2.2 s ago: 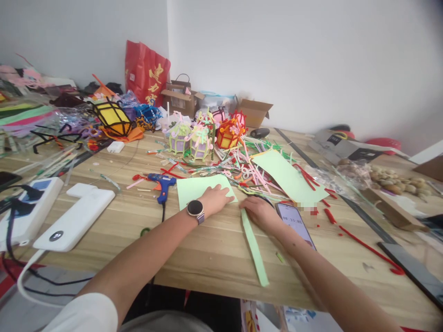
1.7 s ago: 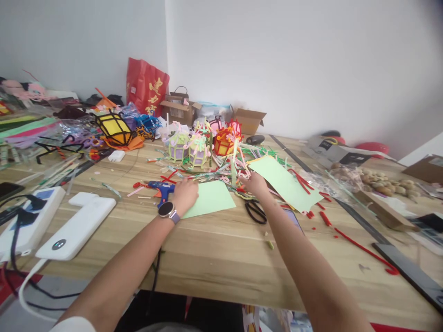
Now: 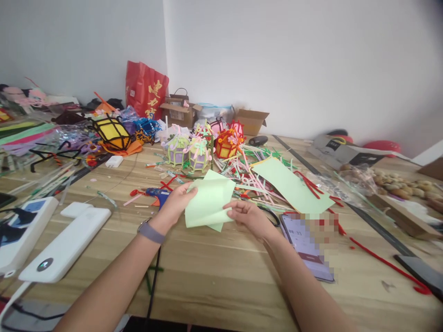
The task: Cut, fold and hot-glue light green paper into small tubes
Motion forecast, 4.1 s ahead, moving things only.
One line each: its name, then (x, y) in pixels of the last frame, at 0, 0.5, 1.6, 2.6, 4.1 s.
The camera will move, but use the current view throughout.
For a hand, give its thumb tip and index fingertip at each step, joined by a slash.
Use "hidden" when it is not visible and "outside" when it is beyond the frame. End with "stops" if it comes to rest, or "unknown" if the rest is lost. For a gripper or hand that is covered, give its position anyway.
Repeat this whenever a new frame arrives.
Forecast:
light green paper rectangle: (209, 205) (216, 211) (221, 200) (222, 196) (144, 149)
light green paper rectangle: (217, 179) (217, 179) (217, 179) (217, 179) (205, 193)
left hand: (203, 189)/(203, 187) (203, 198)/(208, 203) (208, 194)/(204, 200) (210, 199)/(205, 211) (128, 160)/(135, 167)
right hand: (226, 213)/(225, 211) (234, 205)/(233, 193) (239, 197)/(246, 195) (245, 195)/(251, 199) (196, 213)/(194, 210)

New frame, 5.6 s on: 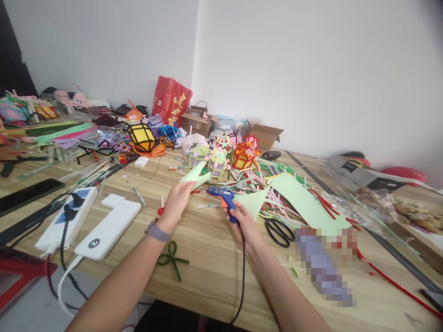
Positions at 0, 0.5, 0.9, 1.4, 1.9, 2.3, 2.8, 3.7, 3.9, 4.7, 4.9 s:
light green paper rectangle: (195, 175) (178, 177) (182, 176) (174, 154) (179, 164) (202, 162) (230, 209) (231, 216) (230, 217) (229, 223) (229, 223)
light green paper rectangle: (252, 202) (252, 202) (252, 202) (252, 202) (252, 202) (252, 202) (251, 224) (255, 220) (254, 221) (252, 224) (252, 224)
blue hot glue gun: (226, 197) (226, 198) (226, 197) (224, 200) (234, 196) (283, 191) (272, 203) (277, 201) (276, 202) (271, 203) (271, 203)
left hand: (194, 183)/(196, 185) (177, 180)/(179, 183) (178, 182)/(180, 179) (165, 170)/(169, 163) (187, 179)/(175, 162) (206, 193)/(200, 167) (207, 200)/(214, 190) (181, 185)/(180, 186) (177, 187)/(179, 186) (176, 184)/(177, 189) (174, 181)/(176, 186)
right hand: (229, 209)/(234, 203) (231, 210)/(231, 202) (233, 213)/(230, 201) (233, 216)/(228, 204) (237, 217)/(233, 214) (267, 209)/(272, 202) (259, 216)/(263, 209) (264, 215)/(267, 208) (263, 215)/(265, 208) (259, 215)/(262, 208) (259, 215)/(261, 208)

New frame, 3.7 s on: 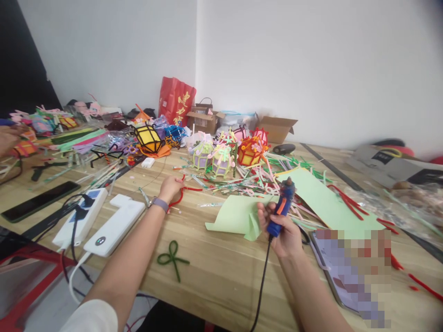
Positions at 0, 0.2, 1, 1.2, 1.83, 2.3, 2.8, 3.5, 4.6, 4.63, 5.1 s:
light green paper rectangle: (232, 217) (231, 218) (231, 224) (230, 224) (230, 226) (230, 227) (230, 227) (230, 228) (255, 260) (256, 260) (267, 256)
light green paper rectangle: (255, 221) (254, 222) (253, 226) (252, 226) (252, 230) (252, 231) (252, 231) (253, 232) (264, 197) (264, 195) (256, 168)
blue hot glue gun: (284, 200) (282, 201) (277, 202) (276, 203) (274, 202) (274, 202) (274, 201) (274, 201) (289, 200) (290, 200) (314, 205)
bent red pipe cleaner: (181, 191) (181, 190) (181, 189) (180, 190) (180, 193) (178, 194) (179, 192) (178, 193) (173, 195) stops
left hand: (184, 185)/(183, 185) (181, 186)/(182, 185) (179, 183)/(181, 188) (177, 180)/(180, 185) (177, 177)/(180, 179) (180, 176)/(182, 174) (177, 177)/(177, 176) (184, 179)/(182, 175) (264, 201)/(256, 204) (262, 199)/(255, 201) (231, 189)/(227, 197)
right hand: (269, 215)/(273, 208) (267, 215)/(270, 208) (263, 215)/(266, 208) (263, 215)/(266, 208) (261, 215)/(264, 208) (261, 215)/(264, 208) (261, 215)/(264, 208) (262, 215)/(264, 208) (283, 226)/(280, 225) (284, 227)/(281, 225) (300, 227)/(294, 226)

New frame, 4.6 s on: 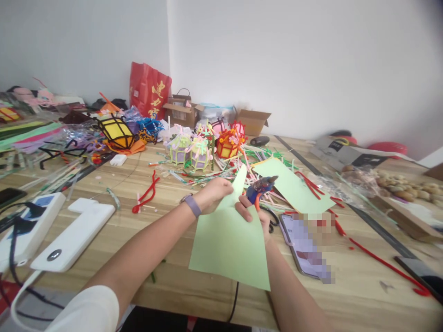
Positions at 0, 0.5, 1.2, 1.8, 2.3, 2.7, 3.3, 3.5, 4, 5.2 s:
light green paper rectangle: (230, 247) (241, 242) (225, 218) (199, 252) stops
light green paper rectangle: (237, 185) (229, 159) (222, 165) (214, 188) (210, 198) (224, 196) (274, 152) (287, 164) stops
blue hot glue gun: (260, 187) (279, 190) (289, 191) (240, 191) (229, 199) (214, 220) (206, 224) (207, 224) (209, 224) (216, 195)
left hand: (237, 189)/(230, 192) (207, 182)/(204, 190) (198, 197)/(196, 199) (186, 215)/(193, 199) (193, 204)/(196, 203) (206, 191)/(204, 187) (253, 152)/(251, 151) (255, 150)/(254, 151) (187, 191)/(180, 195) (217, 225)/(216, 225)
right hand: (254, 213)/(252, 212) (267, 212)/(263, 211) (267, 209)/(269, 203) (236, 197)/(231, 199) (228, 204)/(225, 210) (214, 228)/(212, 235) (210, 235)/(207, 239) (210, 235)/(207, 240) (210, 236)/(209, 240) (217, 196)/(207, 204)

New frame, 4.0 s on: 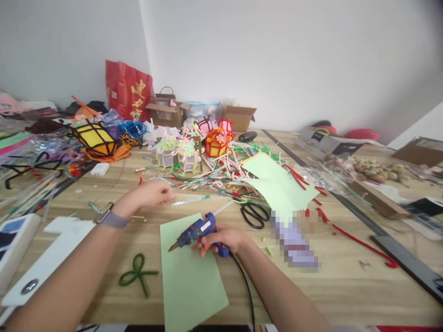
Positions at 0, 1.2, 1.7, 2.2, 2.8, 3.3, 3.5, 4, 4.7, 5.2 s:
light green paper rectangle: (192, 274) (192, 274) (192, 274) (192, 274) (192, 274) (194, 254) (194, 254) (189, 248) stops
light green paper rectangle: (278, 195) (278, 195) (262, 174) (253, 162) (254, 169) stops
blue hot glue gun: (199, 231) (204, 199) (200, 200) (200, 199) (213, 203) (205, 213) (207, 212) (201, 212) (203, 213) (207, 214)
left hand: (175, 198)/(168, 203) (206, 232)/(206, 230) (200, 225)/(198, 228) (200, 226)/(200, 228) (182, 218)/(177, 228) (175, 212)/(176, 213) (179, 220)/(186, 209) (183, 211)/(183, 207) (184, 210)/(183, 212) (183, 211)/(181, 214)
right hand: (200, 243)/(200, 247) (205, 201)/(196, 210) unknown

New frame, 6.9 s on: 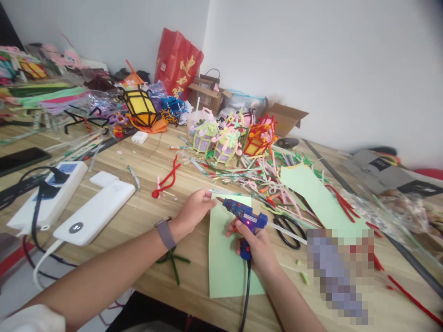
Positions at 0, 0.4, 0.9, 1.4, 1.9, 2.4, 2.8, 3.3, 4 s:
right hand: (235, 220)/(231, 225) (235, 219)/(233, 226) (236, 217)/(234, 230) (235, 217)/(237, 236) (235, 217)/(239, 239) (235, 217)/(237, 239) (235, 219)/(233, 226) (237, 219)/(234, 228) (236, 218)/(240, 239)

